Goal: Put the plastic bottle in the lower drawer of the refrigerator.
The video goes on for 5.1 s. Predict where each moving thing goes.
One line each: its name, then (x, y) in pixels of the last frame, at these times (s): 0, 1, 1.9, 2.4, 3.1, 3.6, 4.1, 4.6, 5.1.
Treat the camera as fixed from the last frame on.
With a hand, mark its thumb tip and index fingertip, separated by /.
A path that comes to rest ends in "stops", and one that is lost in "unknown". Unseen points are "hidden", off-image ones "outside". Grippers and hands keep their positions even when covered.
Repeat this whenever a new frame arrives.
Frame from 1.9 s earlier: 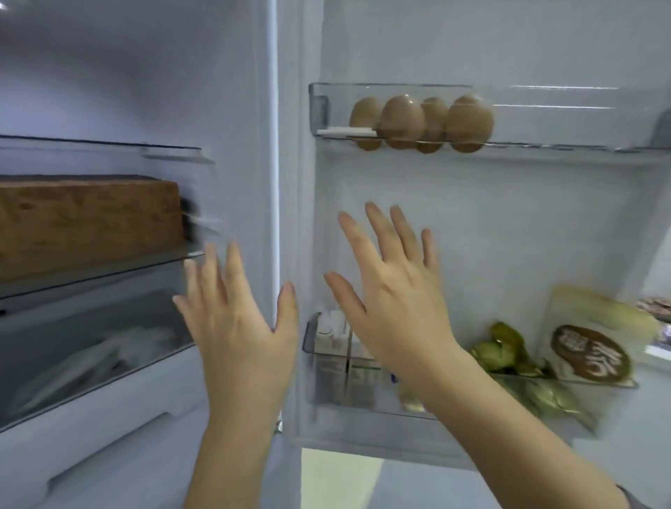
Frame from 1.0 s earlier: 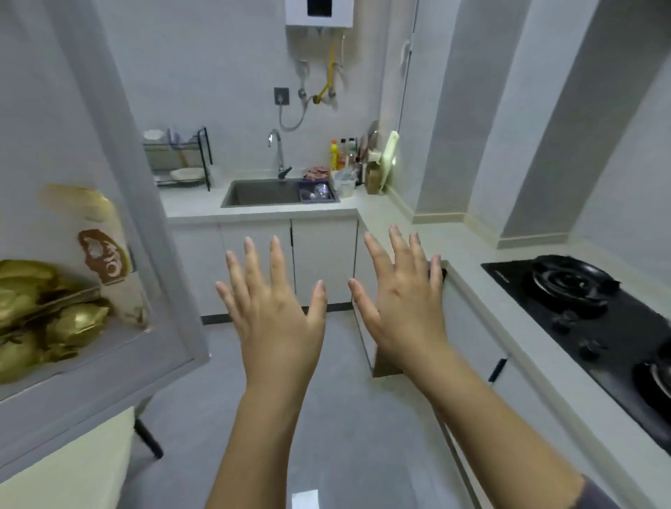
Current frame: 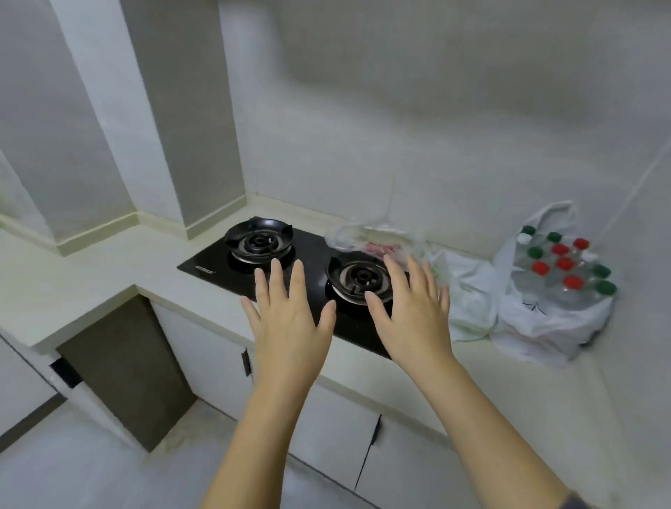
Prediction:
red-capped water bottle: (532, 288) (532, 288) (526, 290) (531, 281) (477, 260) (450, 322) (448, 324) (436, 338) (427, 351)
red-capped water bottle: (560, 300) (560, 300) (553, 298) (563, 283) (520, 252) (485, 313) (483, 317) (472, 332) (464, 348)
left hand: (329, 295)/(293, 254) (487, 281)/(469, 256) (540, 282)/(538, 267) (549, 268)/(546, 260) (492, 238)/(485, 227) (463, 302)/(453, 295) (461, 306)/(452, 296) (455, 345)/(424, 316) (451, 360)/(426, 337)
right hand: (369, 289)/(388, 252) (542, 282)/(562, 265) (557, 289)/(565, 287) (562, 273)/(570, 265) (510, 241)/(519, 224) (476, 308)/(485, 292) (475, 310)/(481, 295) (474, 350)/(477, 328) (453, 360)/(458, 347)

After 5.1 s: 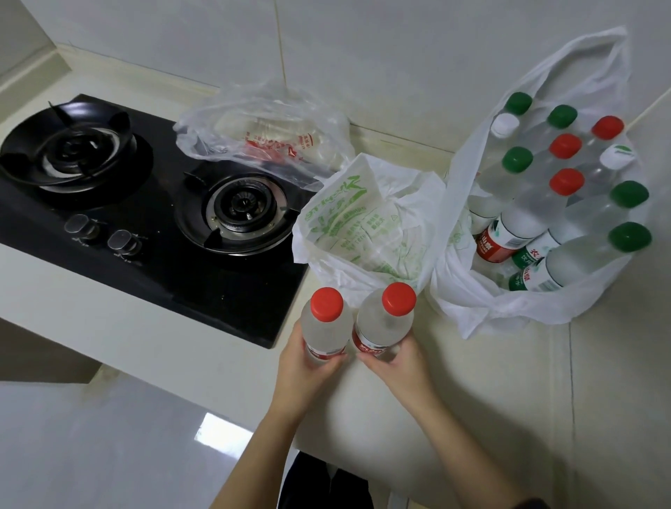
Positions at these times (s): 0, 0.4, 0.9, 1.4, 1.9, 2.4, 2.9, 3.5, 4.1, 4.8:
red-capped water bottle: (326, 330) (324, 318) outside hidden hidden hidden hidden hidden hidden hidden
red-capped water bottle: (381, 323) (380, 314) outside hidden hidden hidden hidden hidden hidden hidden
left hand: (351, 355)/(322, 315) (347, 351)/(323, 317) (345, 193)/(269, 108) (294, 93)/outside unknown
right hand: (356, 352)/(375, 317) (353, 347)/(372, 319) (416, 210)/(481, 105) unknown

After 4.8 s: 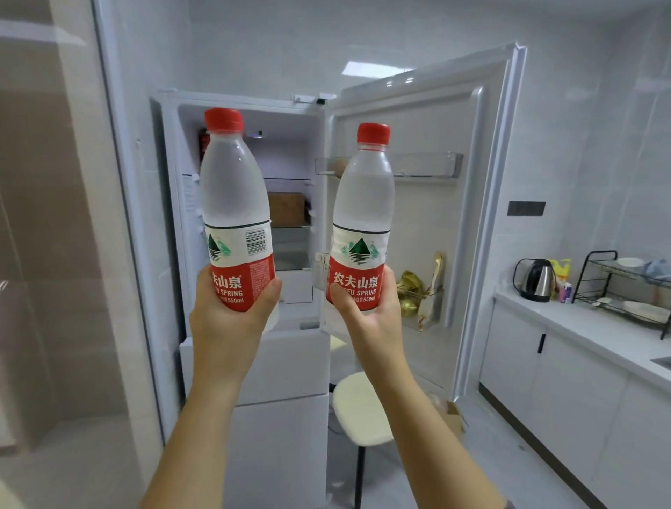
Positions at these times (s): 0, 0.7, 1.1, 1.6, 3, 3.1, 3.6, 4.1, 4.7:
red-capped water bottle: (238, 222) (238, 229) (237, 227) (241, 232) (250, 287) (250, 287) (245, 271) (235, 270) (234, 276)
red-capped water bottle: (360, 229) (309, 234) (291, 231) (280, 235) (271, 279) (271, 280) (264, 270) (265, 265) (267, 243)
left hand: (275, 281)/(238, 260) (261, 265)/(239, 254) (254, 259)/(238, 251) (255, 257)/(241, 249) (257, 301)/(247, 292) (258, 301)/(248, 292) (251, 259)/(241, 255) (242, 254)/(238, 256) (243, 258)/(239, 261)
right hand: (330, 286)/(355, 258) (290, 271)/(309, 252) (273, 261)/(290, 246) (266, 258)/(281, 247) (261, 298)/(273, 288) (260, 298)/(272, 288) (261, 258)/(267, 260) (268, 252)/(276, 258) (276, 238)/(280, 238)

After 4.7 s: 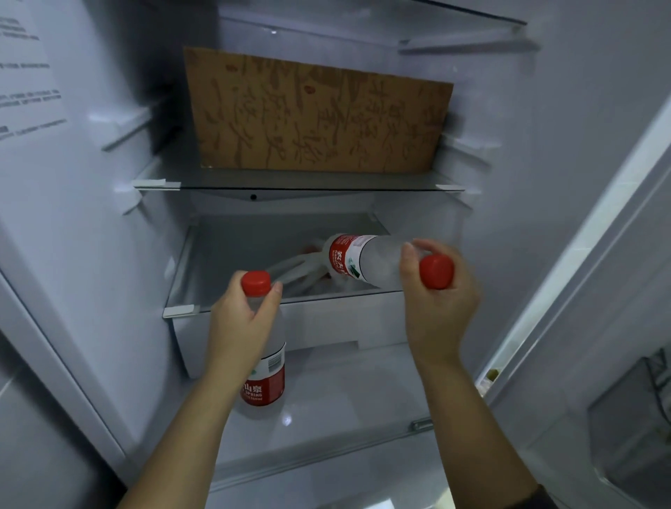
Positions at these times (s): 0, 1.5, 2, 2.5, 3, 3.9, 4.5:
red-capped water bottle: (262, 346) (302, 336) (321, 343) (348, 284) (366, 265) (373, 240) (358, 223)
red-capped water bottle: (375, 261) (387, 227) (387, 227) (387, 227) (387, 227) (390, 223) (387, 219)
left hand: (279, 283)/(270, 294) (334, 350)/(311, 305) (321, 388)/(310, 338) (324, 323)/(315, 271) (334, 270)/(344, 241) (405, 279)/(380, 228) (376, 255)/(364, 215)
right hand: (412, 247)/(416, 242) (350, 258)/(343, 271) (333, 303)/(350, 305) (405, 253)/(400, 263) (401, 285)/(403, 285) (414, 265)/(410, 252) (394, 264)/(400, 248)

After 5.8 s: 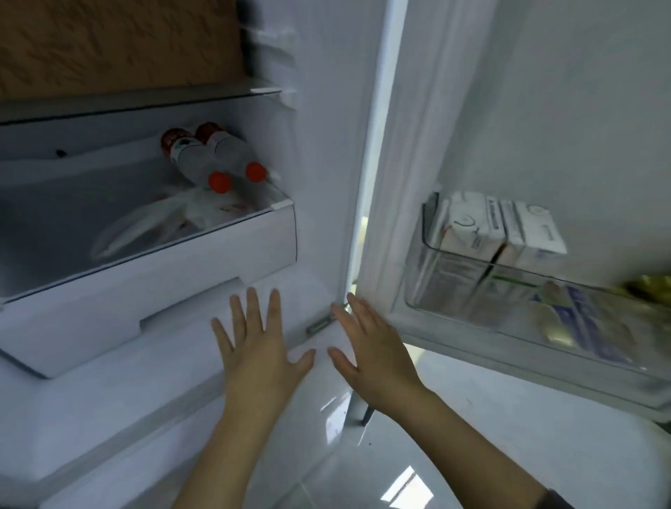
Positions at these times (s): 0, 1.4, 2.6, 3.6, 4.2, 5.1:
left hand: (315, 339)/(266, 283) outside unknown
right hand: (327, 344)/(334, 300) outside unknown

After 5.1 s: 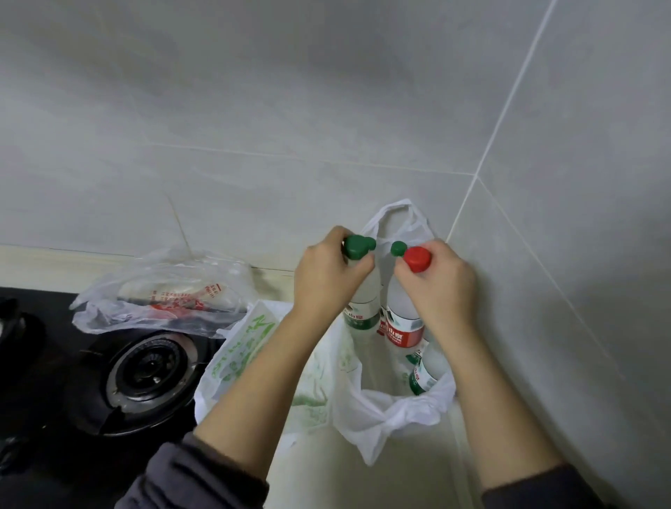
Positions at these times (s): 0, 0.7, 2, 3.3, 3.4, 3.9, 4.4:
green-capped water bottle: (362, 292) (90, 500) outside outside outside outside hidden
red-capped water bottle: (406, 304) (189, 438) (214, 479) (212, 344) (191, 292) (137, 279) outside
left hand: (368, 251)/(354, 247) (55, 464)/(27, 466) outside (30, 494)/outside outside outside unknown
right hand: (402, 257)/(415, 264) (143, 402)/(163, 400) (180, 480)/(186, 468) (145, 444)/(164, 389) (114, 409)/(139, 358) outside/(60, 335) outside

